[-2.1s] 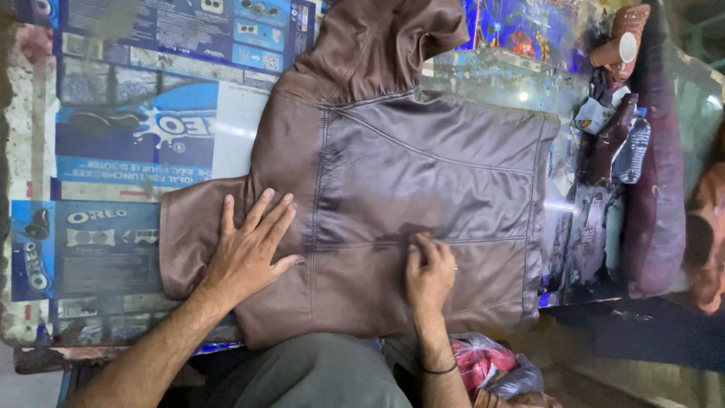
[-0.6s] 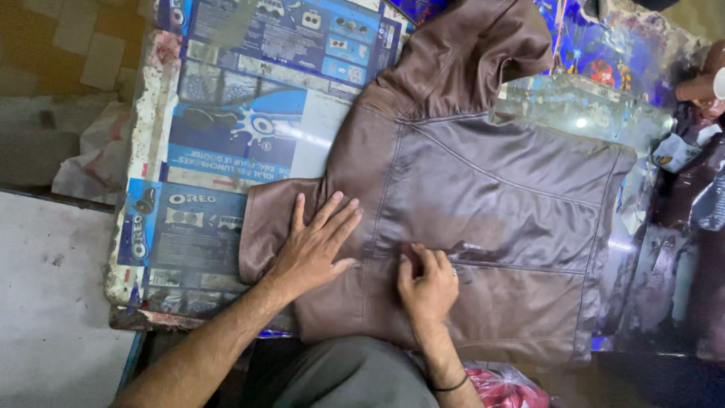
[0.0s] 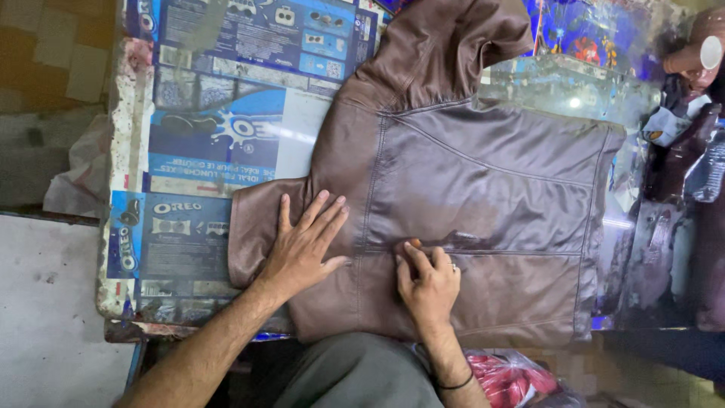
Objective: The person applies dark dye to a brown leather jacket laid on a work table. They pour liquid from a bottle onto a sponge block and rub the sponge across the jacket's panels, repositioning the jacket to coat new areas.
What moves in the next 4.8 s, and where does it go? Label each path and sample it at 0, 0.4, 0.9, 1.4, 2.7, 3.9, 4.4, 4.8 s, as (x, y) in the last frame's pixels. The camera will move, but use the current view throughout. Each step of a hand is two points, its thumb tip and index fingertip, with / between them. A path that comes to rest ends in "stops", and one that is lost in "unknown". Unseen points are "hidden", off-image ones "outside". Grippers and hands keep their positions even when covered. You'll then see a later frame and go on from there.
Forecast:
dye-stained sponge block: (412, 250) (498, 249) (506, 248) (439, 244) (412, 185) (370, 235) (391, 135) (449, 152)
left hand: (342, 263)/(344, 210) (357, 265)/(361, 212) (356, 265)/(359, 206) (341, 271)/(347, 212) (342, 270)/(345, 209) (343, 273)/(344, 208) stops
right hand: (417, 257)/(423, 245) (480, 258)/(493, 247) (501, 267)/(501, 251) (443, 267)/(433, 253) (418, 216)/(404, 197) (380, 256)/(365, 233) (401, 154)/(389, 137) (443, 170)/(435, 155)

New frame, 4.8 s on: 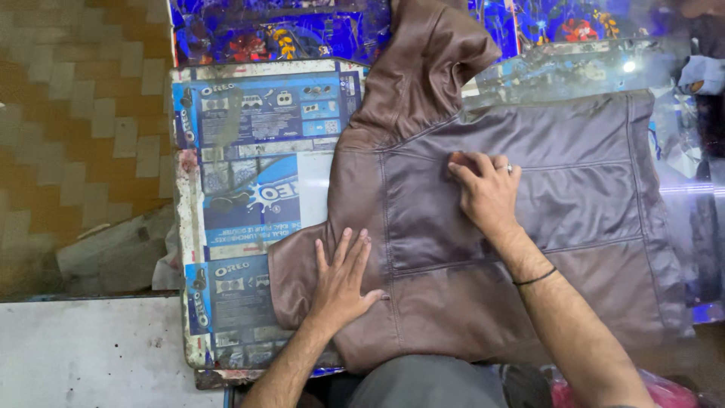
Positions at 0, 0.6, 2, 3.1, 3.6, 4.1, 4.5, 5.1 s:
dye-stained sponge block: (459, 165) outside outside (534, 183) (506, 204) (466, 211) (517, 232) (437, 241)
left hand: (381, 296)/(367, 240) (345, 272)/(331, 239) (344, 259)/(333, 230) (384, 276)/(368, 226) stops
right hand: (458, 184)/(446, 172) (712, 217)/outside outside (519, 209)/(509, 198) (507, 229)/(486, 219) (477, 227)/(459, 217) (497, 241)/(500, 227) (450, 244)/(445, 233)

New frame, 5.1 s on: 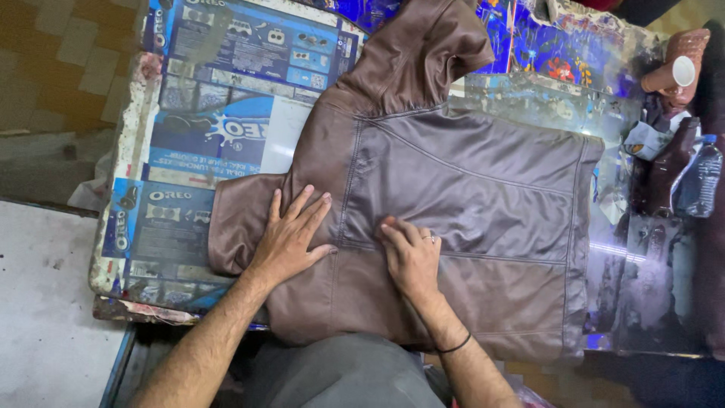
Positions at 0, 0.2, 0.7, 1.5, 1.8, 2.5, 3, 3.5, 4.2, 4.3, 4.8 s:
dye-stained sponge block: (390, 228) (436, 194) (488, 233) (447, 200) (467, 198) (517, 201) (497, 193) (469, 189) (485, 178) (477, 183) (408, 204)
right hand: (401, 234)/(399, 221) (423, 209)/(420, 197) (481, 247)/(476, 233) (466, 217)/(450, 203) (480, 218)/(467, 201) (504, 212)/(502, 201) (496, 204)/(501, 192) (477, 200)/(483, 187) (475, 192)/(476, 178) (472, 201)/(472, 186) (420, 225)/(400, 211)

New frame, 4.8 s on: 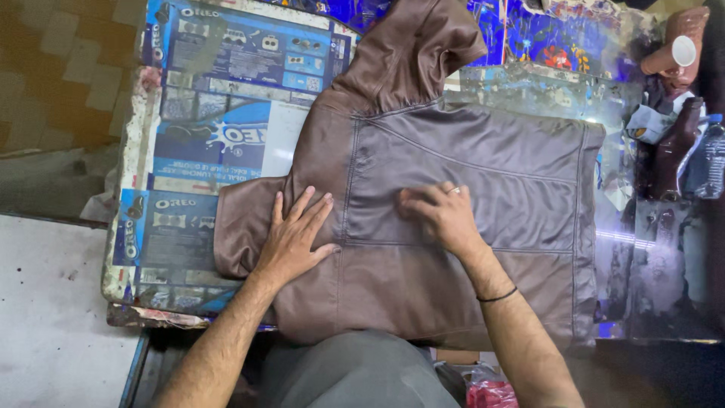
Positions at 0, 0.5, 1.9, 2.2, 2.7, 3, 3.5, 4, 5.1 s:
dye-stained sponge block: (409, 201) (428, 228) (370, 164) (365, 180) (426, 212) (497, 269) (398, 186) (390, 161) (537, 314)
left hand: (333, 252)/(329, 200) (335, 250)/(329, 199) (333, 196)/(337, 169) (334, 195)/(337, 168) (331, 195)/(335, 170) (328, 195)/(331, 171) (330, 182)/(333, 156) (331, 184)/(333, 158) (385, 24)/(374, 5)
right hand: (422, 220)/(401, 207) (434, 241)/(428, 228) (392, 165)/(375, 153) (393, 183)/(375, 168) (433, 228)/(424, 210) (488, 271)/(502, 257) (396, 207)/(397, 191) (398, 182)/(381, 166) (558, 327)/(554, 304)

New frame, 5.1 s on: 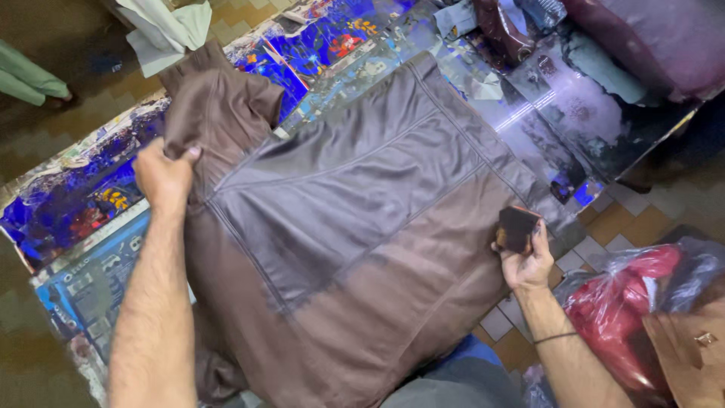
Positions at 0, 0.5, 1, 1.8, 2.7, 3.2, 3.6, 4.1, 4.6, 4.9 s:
brown leather jacket: (340, 244) (308, 206) (300, 203) (294, 225) stops
dye-stained sponge block: (517, 229) (474, 168) (469, 167) (567, 145) (543, 81) (559, 96) (451, 153) (443, 147) (433, 169) (451, 185)
left hand: (197, 149)/(179, 145) (195, 237)/(156, 223) (274, 354)/(235, 354) (421, 226)/(400, 200) (483, 188)/(456, 158) (448, 207)/(429, 179) (447, 205)/(422, 177) (450, 204)/(420, 176) (443, 203)/(404, 171) (448, 212)/(415, 177)
right hand: (540, 226)/(523, 209) (490, 163)/(482, 151) (484, 164)/(479, 151) (576, 145)/(573, 128) (538, 81)/(539, 73) (559, 104)/(554, 93) (473, 154)/(455, 152) (459, 154)/(444, 160) (453, 153)/(432, 163) (467, 167)/(450, 177)

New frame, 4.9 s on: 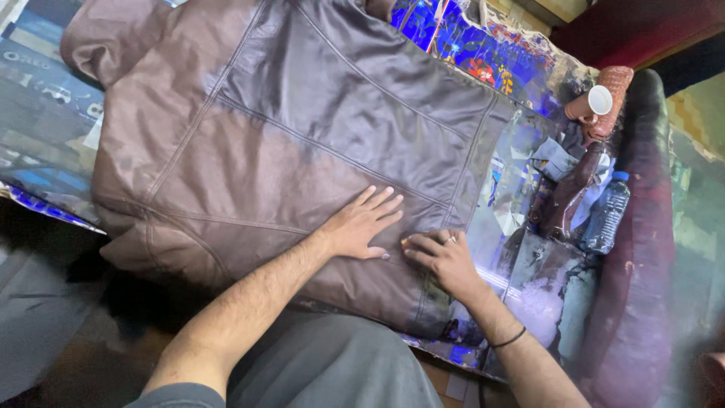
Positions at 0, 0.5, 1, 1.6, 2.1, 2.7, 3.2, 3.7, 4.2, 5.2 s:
dye-stained sponge block: (412, 245) (423, 241) (438, 259) (425, 264) (431, 260) (423, 279) (464, 230) (434, 199) (401, 245) (445, 231)
left hand: (385, 256)/(402, 208) (384, 261)/(400, 211) (384, 264)/(400, 211) (383, 279)/(391, 236) (397, 286)/(404, 243) (396, 285)/(403, 240) (360, 247)/(374, 207) (363, 242)/(377, 198) (366, 249)/(384, 209) (358, 246)/(378, 209)
right hand: (436, 250)/(419, 239) (431, 264)/(415, 249) (442, 277)/(427, 263) (433, 284)/(420, 264) (438, 276)/(429, 258) (426, 290)/(420, 276) (451, 245)/(450, 231) (429, 216)/(419, 202) (419, 260)/(408, 244) (427, 247)/(422, 231)

